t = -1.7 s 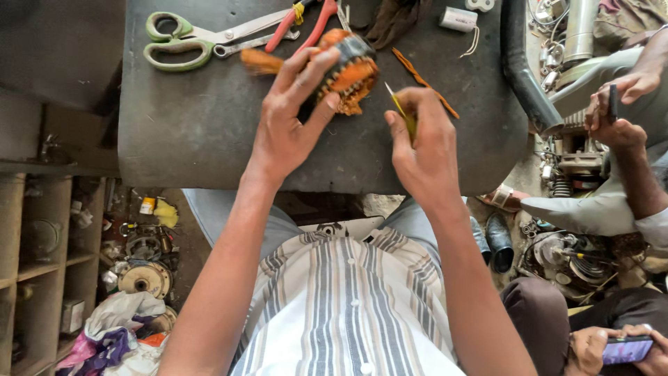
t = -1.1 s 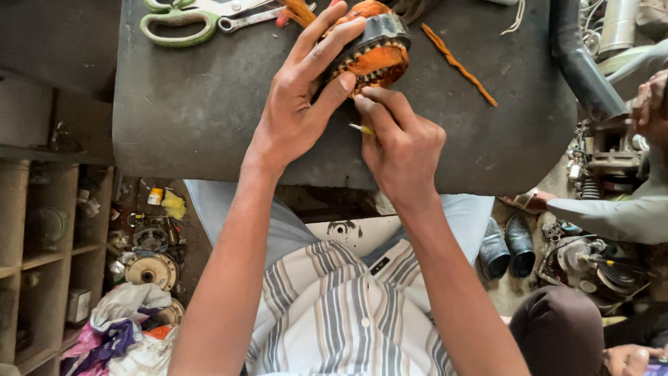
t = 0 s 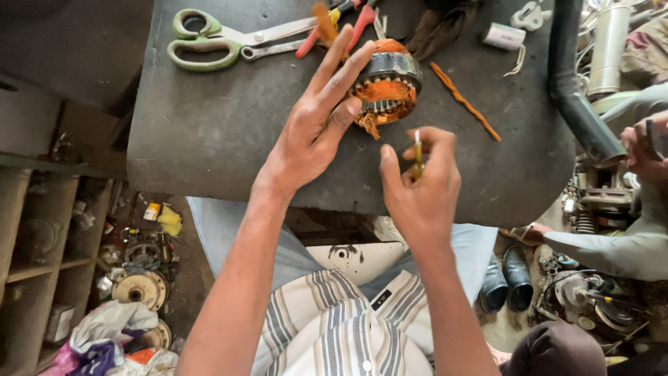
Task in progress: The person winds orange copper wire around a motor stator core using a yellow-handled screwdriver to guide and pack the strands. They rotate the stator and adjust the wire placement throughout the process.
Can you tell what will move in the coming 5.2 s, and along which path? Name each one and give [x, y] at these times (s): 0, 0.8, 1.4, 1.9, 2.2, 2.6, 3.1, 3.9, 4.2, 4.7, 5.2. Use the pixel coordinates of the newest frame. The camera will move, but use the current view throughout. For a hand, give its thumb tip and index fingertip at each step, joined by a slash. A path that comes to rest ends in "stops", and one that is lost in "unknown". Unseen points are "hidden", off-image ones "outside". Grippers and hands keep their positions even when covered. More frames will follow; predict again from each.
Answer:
motor stator with orange copper windings: [383, 82] [389, 86] [388, 84] [395, 81] [395, 81] [396, 82] [395, 84] [393, 85] [393, 83] [392, 84] [401, 91]
yellow-handled screwdriver: [419, 160] [407, 150] [410, 154] [412, 151] [414, 149] [429, 143] [428, 141] [422, 142] [410, 145] [423, 143] [478, 138]
left hand: [361, 99]/[367, 56] [361, 131]/[375, 62] [386, 133]/[375, 65] [384, 134]/[384, 57] [383, 135]/[382, 61] [387, 133]/[384, 63] [385, 135]/[384, 63] [382, 136]/[384, 60] [381, 136]/[383, 59] [379, 132]/[379, 56] [390, 153]/[380, 70]
right hand: [388, 151]/[409, 138] [400, 149]/[411, 134] [399, 148]/[414, 148] [402, 145]/[415, 141] [408, 141]/[415, 139] [427, 134]/[426, 135] [426, 135]/[420, 134] [423, 129]/[420, 133] [408, 132]/[409, 136] [418, 135]/[420, 130] [440, 131]/[448, 125]

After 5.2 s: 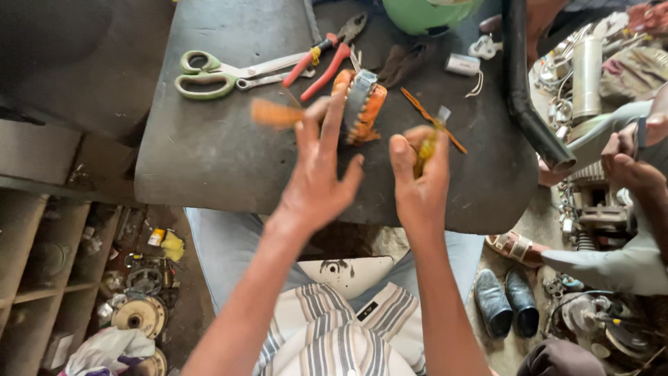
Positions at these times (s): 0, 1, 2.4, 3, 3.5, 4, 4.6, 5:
yellow-handled screwdriver: [429, 145] [409, 114] [411, 121] [415, 121] stops
left hand: [356, 160]/[336, 88] [347, 161]/[335, 171] [341, 149]/[341, 137] [350, 136]/[344, 135] [354, 149]/[348, 126] [359, 128]/[348, 123] [355, 150]/[351, 140] [352, 133]/[345, 129]
right hand: [395, 139]/[405, 136] [374, 119]/[388, 91] [374, 124]/[391, 92] stops

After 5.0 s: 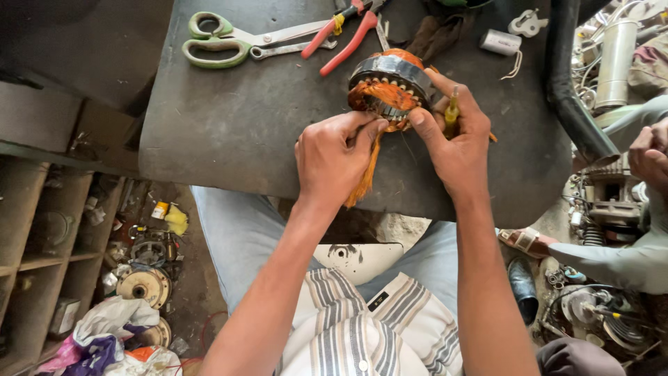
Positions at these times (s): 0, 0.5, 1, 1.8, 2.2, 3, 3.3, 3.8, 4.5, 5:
motor stator with orange copper windings: [390, 89] [389, 92] [393, 91] [393, 91] [392, 92] [394, 89] [409, 97] [397, 93] [409, 96] [410, 98]
yellow-handled screwdriver: [452, 114] [452, 118] [456, 117] [457, 117] [455, 116] [453, 115] [422, 149] [389, 170] [433, 170] [433, 157]
left hand: [383, 121]/[375, 115] [367, 136]/[361, 125] [379, 136]/[384, 123] [293, 109]/[294, 99] [284, 131]/[283, 76] [369, 122]/[366, 111] [355, 98]/[356, 95] [379, 106]/[372, 64] [406, 143]/[417, 76] [400, 145]/[418, 92]
right hand: [410, 112]/[430, 74] [408, 117]/[429, 81] [412, 116]/[433, 78] [412, 117]/[432, 80] [411, 115]/[432, 79] [413, 106]/[432, 89] [382, 132]/[423, 136] [364, 160]/[391, 127] [421, 167]/[431, 150] [419, 150]/[426, 139]

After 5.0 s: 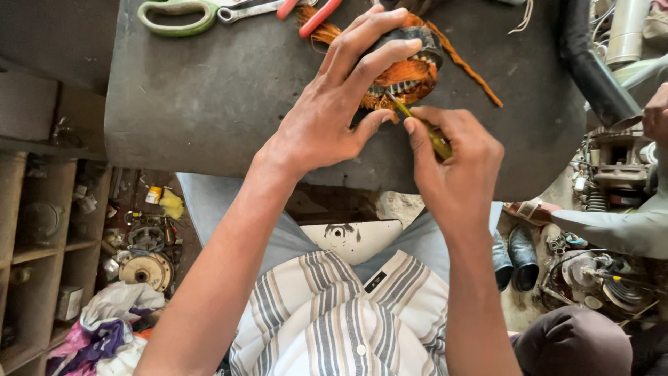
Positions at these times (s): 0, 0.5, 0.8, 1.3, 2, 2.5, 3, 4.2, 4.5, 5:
motor stator with orange copper windings: [399, 61] [400, 60] [402, 60] [400, 58] [402, 58] [392, 66] [405, 63] [412, 59] stops
yellow-handled screwdriver: [426, 129] [420, 117] [432, 129] [433, 120] [429, 116] [493, 103] [471, 52] [431, 111] [426, 98] [478, 148]
left hand: [389, 117]/[407, 52] [390, 120]/[407, 53] [390, 119]/[408, 54] [390, 116]/[407, 50] [384, 112]/[412, 53] [389, 135]/[343, 46] [326, 100]/[317, 46] [387, 105]/[387, 50] stops
right hand: [411, 121]/[418, 109] [432, 109]/[415, 112] [426, 119]/[427, 111] [433, 106]/[432, 103] [423, 103]/[426, 95] [430, 102]/[471, 113] [406, 84]/[437, 33] [388, 114]/[418, 107] [386, 105]/[417, 108] [413, 131]/[463, 145]

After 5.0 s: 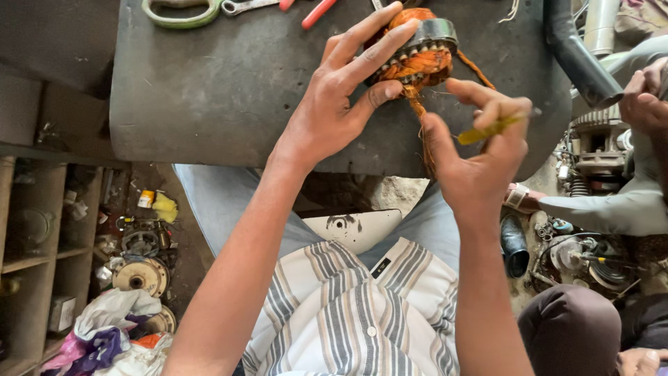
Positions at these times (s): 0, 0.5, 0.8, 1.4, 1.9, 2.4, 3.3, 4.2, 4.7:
motor stator with orange copper windings: [413, 49] [413, 52] [414, 51] [415, 53] [413, 56] [413, 56] [413, 56] [423, 54] [431, 56]
yellow-handled screwdriver: [493, 128] [440, 76] [436, 76] [481, 175] [445, 149] [483, 135] [484, 139] [502, 138] [474, 120]
left hand: [401, 91]/[405, 37] [405, 89]/[407, 34] [406, 88]/[408, 32] [407, 90]/[414, 33] [393, 129]/[396, 83] [410, 99]/[406, 93] [425, 125]/[441, 96] [413, 115]/[444, 97] [412, 117]/[435, 101]
right hand: [428, 117]/[479, 126] [414, 87]/[441, 85] [408, 92]/[439, 82] [434, 153]/[461, 164] [413, 127]/[447, 135] [439, 122]/[469, 146] [443, 126]/[450, 121] [465, 127]/[486, 154] [452, 114]/[434, 125]

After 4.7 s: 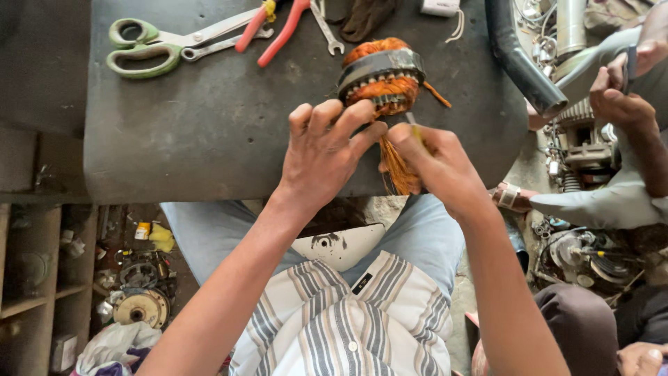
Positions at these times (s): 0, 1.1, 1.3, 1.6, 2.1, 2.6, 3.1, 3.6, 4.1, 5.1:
yellow-handled screwdriver: [417, 138] [451, 229] [437, 216] [465, 247] [421, 175] [409, 173] [397, 171] [474, 176] [406, 187] [389, 173]
left hand: [361, 139]/[379, 123] [356, 129]/[368, 129] [356, 129]/[368, 128] [357, 129]/[368, 127] [362, 130]/[369, 124] [357, 128]/[364, 124] [360, 128]/[366, 124] [363, 139]/[368, 135] [359, 133]/[369, 123] [363, 123]/[366, 113]
right hand: [394, 134]/[383, 145] [408, 212]/[429, 200] [404, 191]/[415, 193] [417, 217]/[441, 211] [388, 150]/[396, 139] [381, 177]/[410, 153] [381, 144]/[381, 131] [450, 151]/[437, 141] [376, 146]/[381, 134] [397, 141]/[380, 116]

